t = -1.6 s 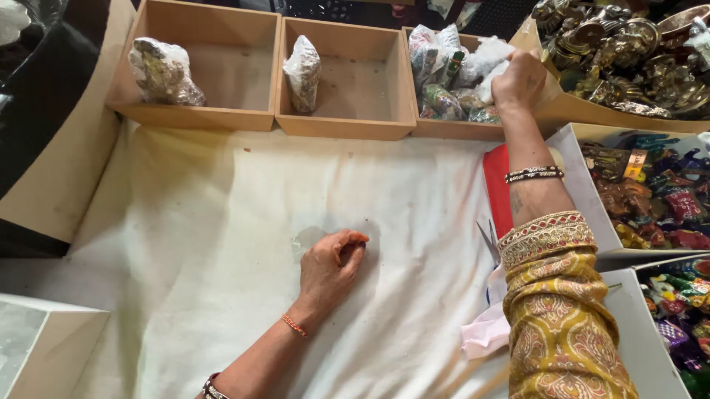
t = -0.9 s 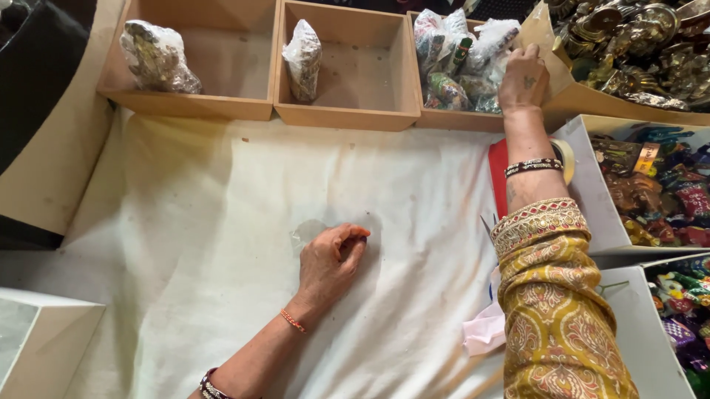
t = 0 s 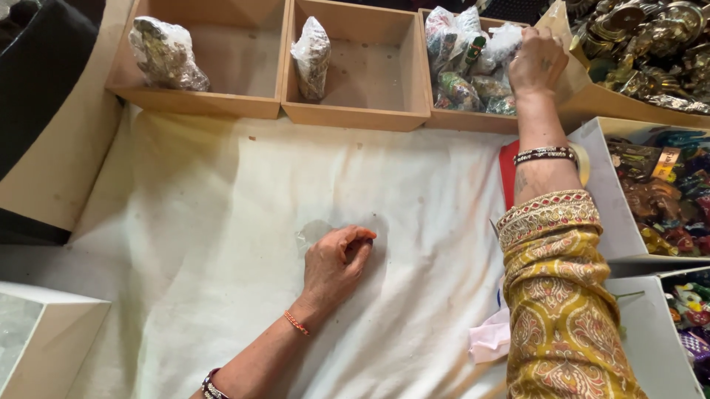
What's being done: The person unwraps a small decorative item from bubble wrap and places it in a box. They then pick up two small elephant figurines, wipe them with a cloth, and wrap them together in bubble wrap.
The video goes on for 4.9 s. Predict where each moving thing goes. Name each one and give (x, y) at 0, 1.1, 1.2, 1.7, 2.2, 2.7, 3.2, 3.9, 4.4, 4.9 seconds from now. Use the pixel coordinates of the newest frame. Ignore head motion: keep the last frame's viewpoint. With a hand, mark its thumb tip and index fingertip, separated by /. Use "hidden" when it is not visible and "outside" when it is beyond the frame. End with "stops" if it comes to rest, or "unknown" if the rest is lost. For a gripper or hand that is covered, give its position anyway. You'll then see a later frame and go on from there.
bubble-wrapped pink ornament: (501, 45) (509, 30) (510, 26) (509, 29) (513, 38) (501, 63) (413, 218) (392, 243) (379, 242) (384, 243)
left hand: (367, 242)/(371, 238) (368, 242)/(371, 238) (368, 242)/(371, 239) (369, 242)/(371, 238) (368, 242)/(370, 237) (366, 244)/(370, 239) (359, 232)/(331, 194) (375, 259)/(371, 240) stops
right hand: (531, 39)/(528, 34) (535, 40)/(541, 26) (529, 32)/(541, 24) (534, 46)/(532, 29) (543, 37)/(554, 37) (527, 64)/(540, 64) (448, 198)/(441, 209) (414, 255)/(423, 251) (389, 285)/(391, 266) (406, 259)/(418, 232)

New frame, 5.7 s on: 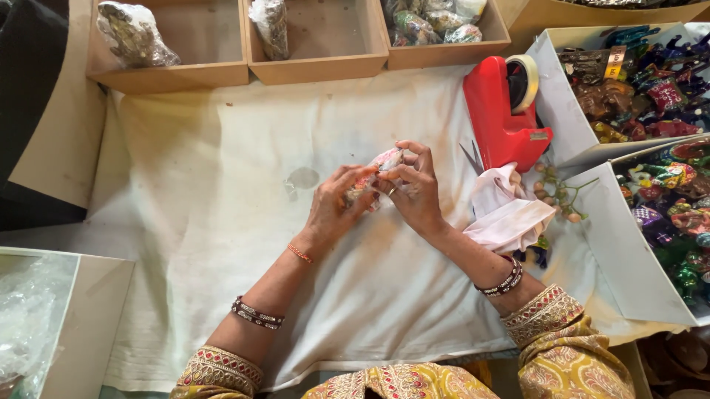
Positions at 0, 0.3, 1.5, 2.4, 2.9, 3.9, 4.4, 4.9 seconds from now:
strip of clear tape: hidden hidden (545, 110) (549, 152) (366, 172) (367, 179) hidden hidden
left hand: (371, 195)/(373, 167) (370, 187)/(372, 174) (360, 180)/(361, 170) (361, 179)/(362, 171) (361, 182)/(361, 172) stops
right hand: (374, 183)/(380, 178) (376, 175)/(383, 167) (552, 117)/(554, 122) (550, 156)/(551, 164) (368, 165)/(375, 178) (369, 176)/(375, 187) (370, 185)/(385, 197) (373, 195)/(397, 200)

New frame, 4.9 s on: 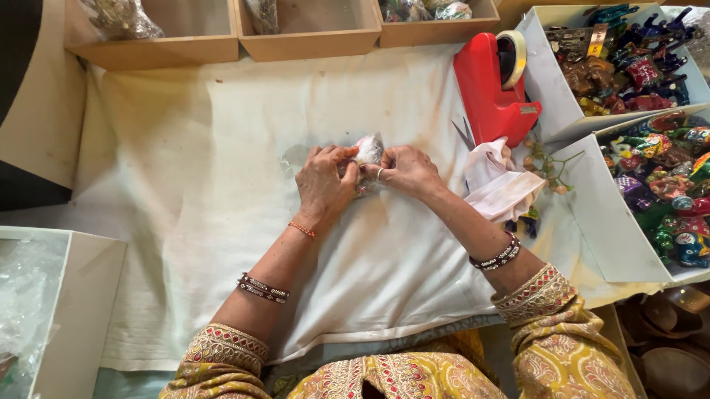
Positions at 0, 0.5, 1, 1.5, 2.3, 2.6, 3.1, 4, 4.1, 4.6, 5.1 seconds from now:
bubble-wrapped pink ornament: (367, 158) (366, 159) (368, 162) (373, 162) (364, 163) (362, 163) (369, 163) outside outside outside outside
left hand: (352, 164)/(356, 154) (354, 167)/(354, 150) (356, 167)/(353, 151) (359, 167)/(356, 150) (349, 155)/(348, 150) (364, 171)/(345, 158) (371, 175)/(358, 154) (361, 167)/(356, 131) (362, 166)/(357, 132) (361, 164)/(359, 142) (359, 165)/(358, 151)
right hand: (365, 172)/(388, 177) (378, 177)/(393, 163) (402, 285)/(399, 248) (391, 176)/(381, 161) (376, 159)/(376, 152) (384, 151)/(383, 147) (390, 150)/(385, 134) outside outside outside (427, 2)/outside

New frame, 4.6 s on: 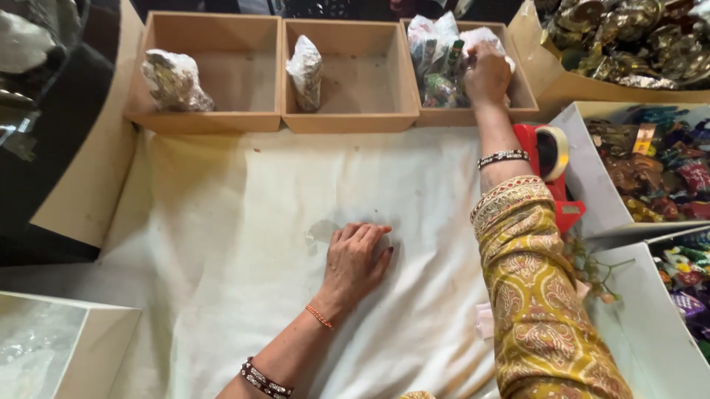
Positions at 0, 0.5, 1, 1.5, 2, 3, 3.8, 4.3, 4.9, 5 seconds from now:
left hand: (387, 252)/(387, 231) (385, 252)/(385, 238) (386, 260)/(387, 246) (413, 348)/(412, 298) outside (400, 277)/(398, 246) stops
right hand: (474, 53)/(472, 49) (462, 91)/(463, 72) (399, 227)/(405, 202) (397, 258)/(391, 229) (397, 263)/(398, 230) (588, 308)/(578, 279) outside outside outside outside

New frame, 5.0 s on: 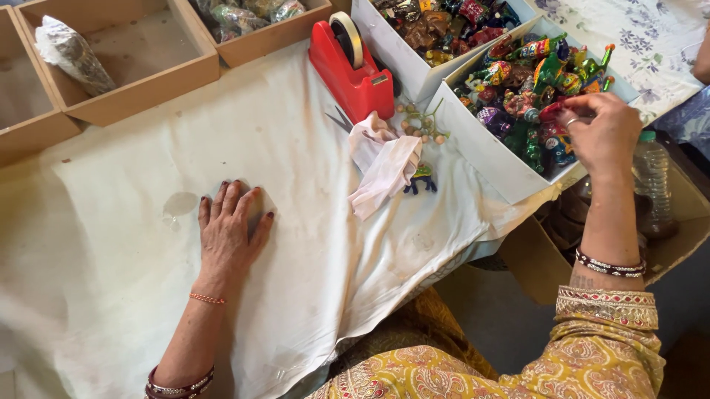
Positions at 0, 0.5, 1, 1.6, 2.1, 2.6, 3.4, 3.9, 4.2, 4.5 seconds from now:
pale pink wiping cloth: (383, 163) (383, 163) (383, 163) (383, 163) (383, 163) (383, 163) (373, 158) (325, 174) (337, 180) (311, 168)
red elephant figurine: (556, 113) (548, 112) (447, 147) (367, 219) stops
green elephant figurine: hidden hidden hidden hidden (484, 55) (300, 194) stops
left hand: (268, 215)/(255, 189) (270, 215)/(255, 189) (269, 215)/(254, 189) (269, 214)/(255, 189) (270, 215)/(255, 190) (267, 217)/(252, 191) (266, 216)/(251, 190) (267, 217)/(253, 190) (267, 216)/(253, 190) (273, 208)/(248, 174)
right hand: (561, 118)/(568, 110) (550, 116)/(555, 108) (461, 146)/(461, 142) (472, 76)/(478, 58) (476, 78)/(484, 54) (313, 211)/(297, 183) (366, 141)/(371, 117) (342, 164)/(329, 158) (353, 192)/(333, 173) (337, 172)/(323, 167)

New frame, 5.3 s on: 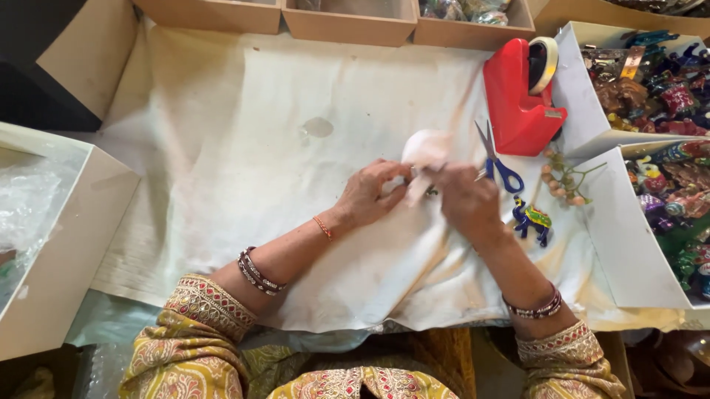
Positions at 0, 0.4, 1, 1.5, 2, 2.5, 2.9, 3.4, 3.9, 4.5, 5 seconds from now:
pale pink wiping cloth: (426, 158) (485, 140) (466, 121) (466, 125) (454, 163) (394, 120) (407, 166) (371, 121) (413, 163) (432, 166) (414, 163)
blue elephant figurine: (532, 219) (532, 219) (532, 219) (532, 219) (532, 219) (532, 219) (532, 219) (526, 223) (459, 131) (341, 141) (344, 146)
left hand: (403, 189)/(409, 179) (396, 182)/(400, 165) (413, 267)/(421, 226) (435, 255)/(443, 204) (445, 163)/(448, 143) (354, 98)/(360, 95) (366, 141)/(372, 134) (307, 108)/(315, 103) (381, 154)/(377, 147) (389, 197)/(394, 182) (391, 178)/(397, 158)
right hand: (444, 176)/(431, 166) (481, 146)/(492, 130) (445, 154)/(452, 134) (480, 142)/(481, 137) (469, 166)/(461, 148) (439, 169)/(457, 133) (544, 129)/(538, 128) (513, 223)/(524, 205) (447, 128)/(459, 113) (336, 142)/(342, 129) (434, 131)/(431, 121)

